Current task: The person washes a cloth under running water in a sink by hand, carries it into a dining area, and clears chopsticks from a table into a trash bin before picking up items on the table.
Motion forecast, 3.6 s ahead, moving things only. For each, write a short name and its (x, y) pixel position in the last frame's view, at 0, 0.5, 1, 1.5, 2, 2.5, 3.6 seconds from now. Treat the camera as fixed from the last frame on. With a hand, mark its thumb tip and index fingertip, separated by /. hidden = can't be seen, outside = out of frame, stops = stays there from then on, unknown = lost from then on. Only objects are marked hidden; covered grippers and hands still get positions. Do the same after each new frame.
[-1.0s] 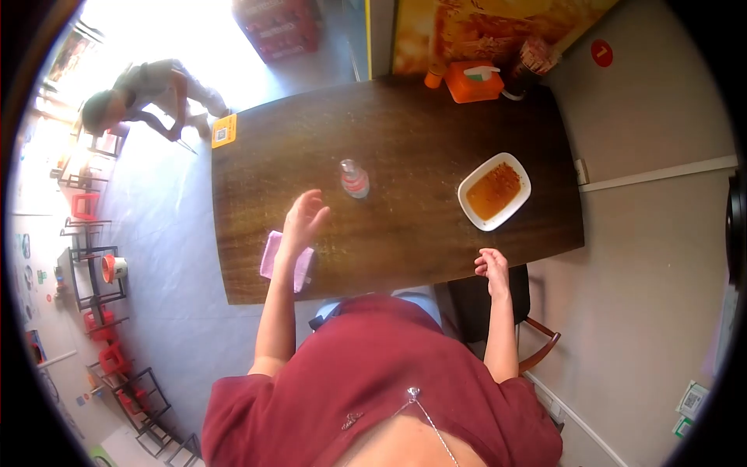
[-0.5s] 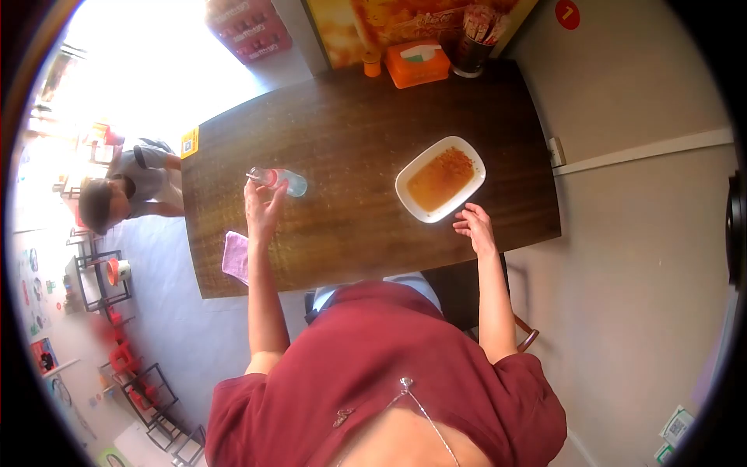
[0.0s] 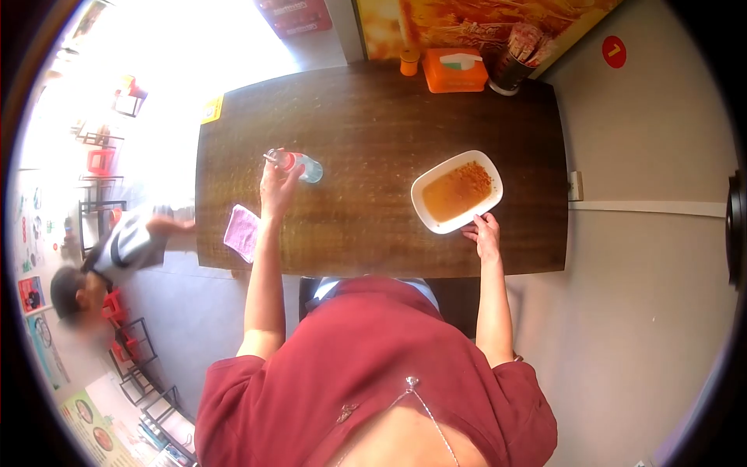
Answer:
clear glass bottle with red label: (296, 165) (289, 174) (235, 198) (183, 213) (205, 202) (186, 250) (154, 293)
white rectangular bowl: (456, 191) (448, 189) (365, 178) (305, 178) stops
white drinking straw: (273, 159) (260, 172) (207, 201) (157, 218) (187, 181) (165, 242) (175, 207)
left hand: (298, 167)/(284, 152) (286, 175)/(276, 164) (230, 200)/(222, 194) (178, 217)/(170, 209) (203, 202)/(195, 186) (187, 246)/(175, 235) (150, 285)/(150, 283)
right hand: (476, 214)/(474, 215) (471, 209)/(469, 209) (395, 188)/(393, 188) (325, 181)/(325, 180) (237, 171)/(238, 162) (152, 242)/(151, 236) (174, 192)/(177, 192)

